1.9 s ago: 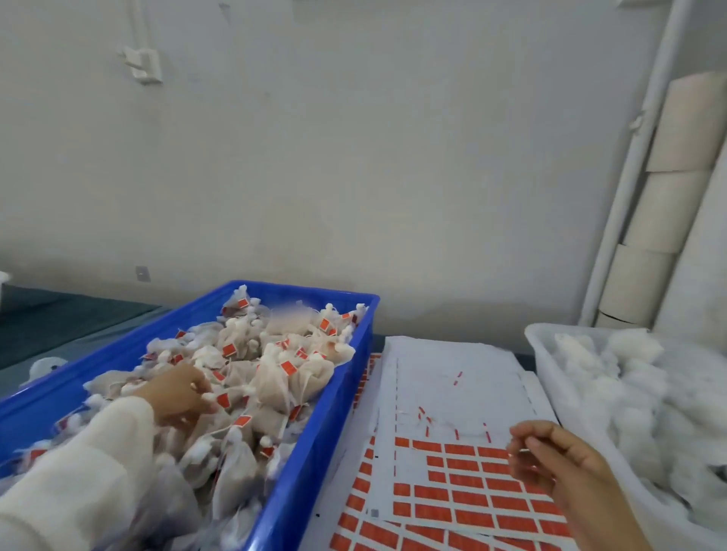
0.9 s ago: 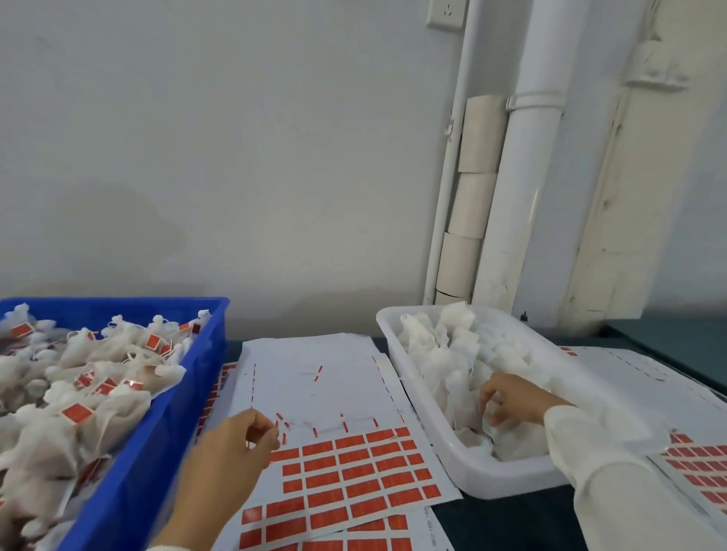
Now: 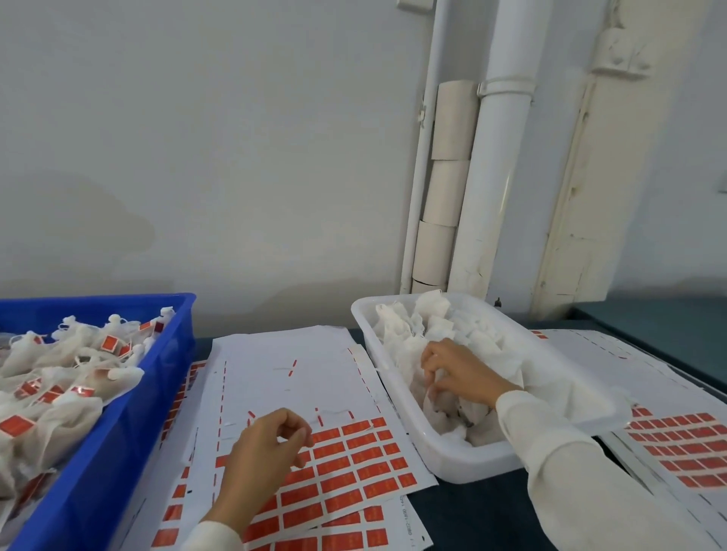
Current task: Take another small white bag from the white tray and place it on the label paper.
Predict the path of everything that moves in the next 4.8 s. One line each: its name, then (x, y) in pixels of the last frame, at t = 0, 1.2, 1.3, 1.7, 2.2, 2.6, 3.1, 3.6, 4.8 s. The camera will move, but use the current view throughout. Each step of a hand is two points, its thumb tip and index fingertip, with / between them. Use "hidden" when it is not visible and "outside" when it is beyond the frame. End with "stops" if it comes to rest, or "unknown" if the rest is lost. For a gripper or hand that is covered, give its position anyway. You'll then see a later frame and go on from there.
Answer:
small white drawstring bag: (438, 392) (324, 437) (305, 456) (271, 455) (274, 464) (272, 469) stops
left hand: (303, 428)/(309, 433) (322, 429)/(316, 397) (313, 432)/(306, 414) (275, 429)/(267, 417) (303, 429)/(294, 420) (294, 428)/(291, 431) (286, 420)/(272, 421) (284, 431)/(275, 427) (286, 436)/(277, 428)
right hand: (425, 396)/(429, 391) (298, 387)/(291, 402) (274, 410)/(272, 416) (292, 422)/(295, 434) (294, 429)/(288, 442) (301, 426)/(298, 437) (323, 417)/(324, 428) (328, 417)/(330, 428) (278, 497)/(273, 487)

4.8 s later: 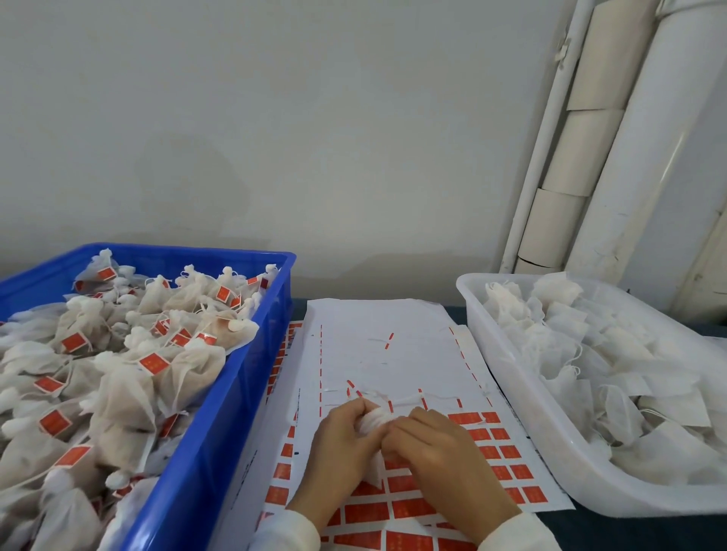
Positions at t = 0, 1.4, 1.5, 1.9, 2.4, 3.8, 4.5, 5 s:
small white drawstring bag: (374, 445) (381, 449) (380, 449) (391, 458) (371, 446) (383, 459) (377, 457) (377, 456)
left hand: (394, 415)/(384, 405) (391, 412)/(392, 413) (390, 411)/(395, 416) (416, 442)/(400, 425) (384, 409)/(381, 418) (396, 418)/(396, 411) (388, 418)/(394, 423) (392, 424)/(381, 409)
right hand: (385, 480)/(382, 469) (394, 420)/(388, 417) (394, 420)/(388, 418) (425, 402)/(420, 411) (419, 426)/(430, 404) (394, 425)/(386, 432) (401, 427)/(393, 429) (400, 432)/(394, 432)

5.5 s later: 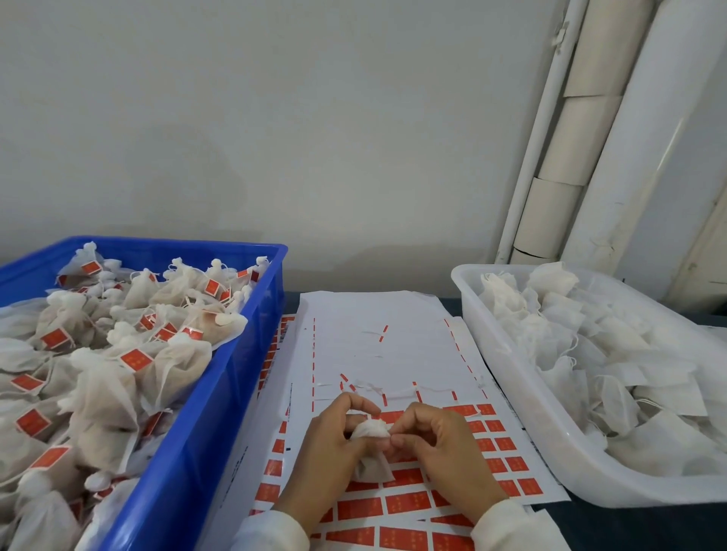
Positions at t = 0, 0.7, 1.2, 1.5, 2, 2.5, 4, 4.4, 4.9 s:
left hand: (386, 427)/(374, 408) (382, 412)/(390, 429) (394, 422)/(398, 426) (382, 412)/(395, 431) (381, 405)/(389, 422) (384, 408)/(382, 417) (379, 412)/(379, 404) (362, 403)/(362, 404) (363, 405)/(362, 405)
right hand: (388, 432)/(385, 438) (382, 424)/(384, 430) (388, 421)/(391, 427) (384, 425)/(387, 427) (382, 416)/(384, 421) (375, 428)/(379, 432) (375, 427)/(375, 425) (396, 414)/(401, 421) (403, 404)/(410, 410)

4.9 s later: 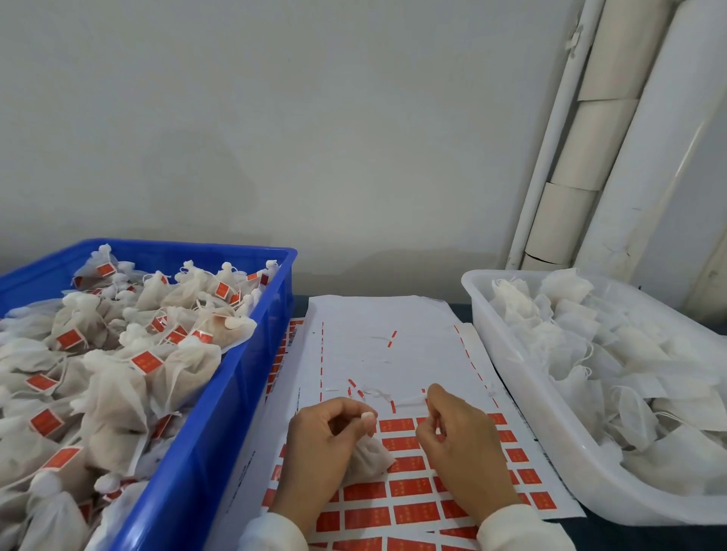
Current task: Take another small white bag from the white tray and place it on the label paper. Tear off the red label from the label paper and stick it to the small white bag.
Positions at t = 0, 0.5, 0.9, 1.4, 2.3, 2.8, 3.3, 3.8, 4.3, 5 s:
small white drawstring bag: (367, 456) (357, 459) (315, 451) (286, 483) (300, 476) (282, 522) (298, 506) (300, 509) stops
red label sticker: hidden hidden (328, 493) (328, 493) (359, 454) (340, 469) (351, 446) stops
left hand: (371, 412)/(371, 412) (367, 414)/(368, 415) (319, 389)/(326, 400) (302, 409)/(304, 412) (326, 406)/(334, 414) (329, 451)/(325, 460) (343, 428)/(339, 427) (345, 441)/(342, 420) (338, 437)/(326, 412) (344, 436)/(326, 404)
right hand: (411, 412)/(419, 418) (413, 409)/(425, 423) (390, 401)/(394, 409) (381, 415)/(381, 417) (382, 419)/(383, 419) (377, 424)/(383, 424) (319, 470)/(340, 445) (330, 482)/(348, 474) (326, 450)/(335, 441) (336, 440)/(343, 452)

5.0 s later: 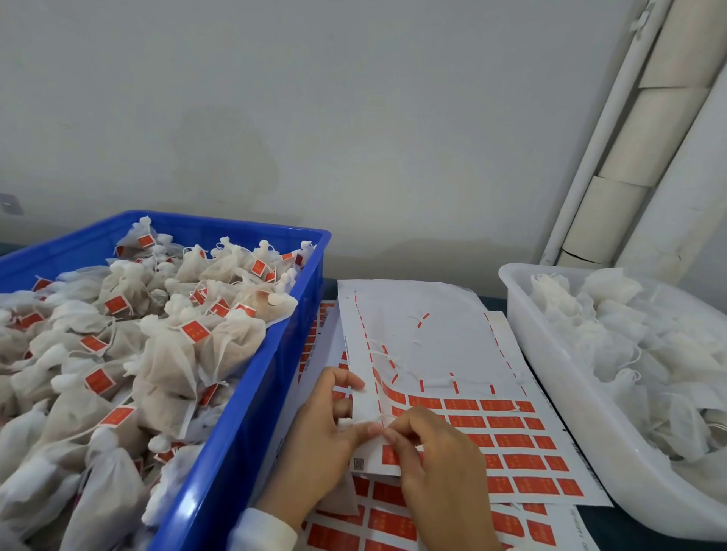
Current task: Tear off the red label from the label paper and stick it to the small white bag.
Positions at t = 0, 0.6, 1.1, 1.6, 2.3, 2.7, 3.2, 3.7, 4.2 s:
small white drawstring bag: (338, 490) (337, 488) (337, 489) (330, 487) (323, 482) (369, 471) (432, 459) (434, 454) (447, 463)
red label sticker: (391, 428) (388, 427) (405, 443) (423, 432) (430, 418) (442, 402) (451, 387) (462, 369) (450, 382)
left hand: (382, 419)/(365, 386) (379, 419)/(364, 386) (374, 418)/(362, 389) (364, 427)/(343, 397) (321, 399)/(326, 421) (382, 345)/(397, 382) (426, 386)/(451, 399) (455, 373)/(458, 376) (447, 370)/(444, 374)
right hand: (376, 422)/(382, 435) (375, 417)/(387, 425) (401, 415)/(404, 429) (440, 415)/(430, 430) (450, 407)/(436, 418) (457, 401)/(444, 410) (471, 393)/(441, 385) (480, 370)/(456, 367) (460, 385)/(446, 385)

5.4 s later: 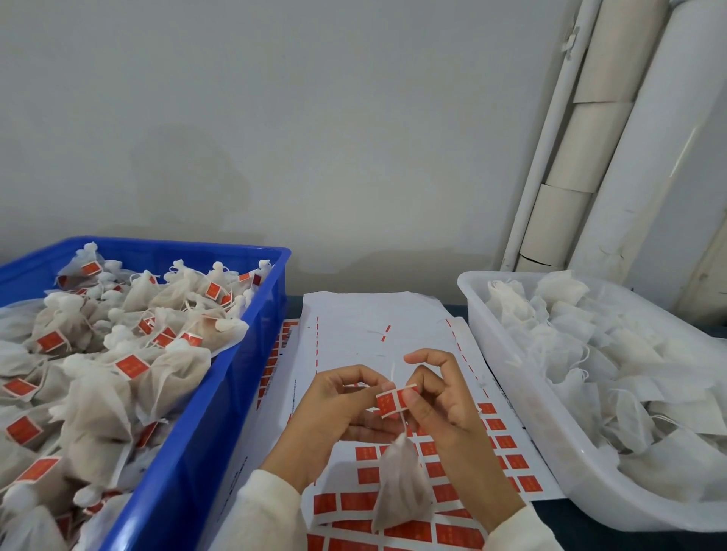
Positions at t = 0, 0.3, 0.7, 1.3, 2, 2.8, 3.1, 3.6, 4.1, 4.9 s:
small white drawstring bag: (402, 486) (402, 487) (402, 487) (401, 485) (396, 476) (393, 473) (393, 474) (393, 475) (395, 478) (399, 480)
red label sticker: (395, 401) (398, 402) (400, 401) (400, 401) (391, 394) (382, 397) (381, 397) (382, 398) (383, 394) (393, 396)
left hand: (392, 387)/(397, 387) (392, 387)/(397, 387) (393, 386)/(398, 387) (398, 377)/(401, 384) (387, 388)/(397, 376) (382, 396)/(383, 388) (381, 395)/(383, 387) (383, 393)/(379, 375) (385, 387)/(377, 364) (376, 380)/(382, 370)
right hand: (404, 388)/(403, 362) (401, 387)/(403, 361) (396, 392)/(404, 362) (398, 392)/(405, 365) (403, 384)/(416, 379) (386, 400)/(390, 394) (386, 404)/(388, 396) (382, 404)/(385, 394) (384, 399)/(384, 398) (399, 397)/(396, 405)

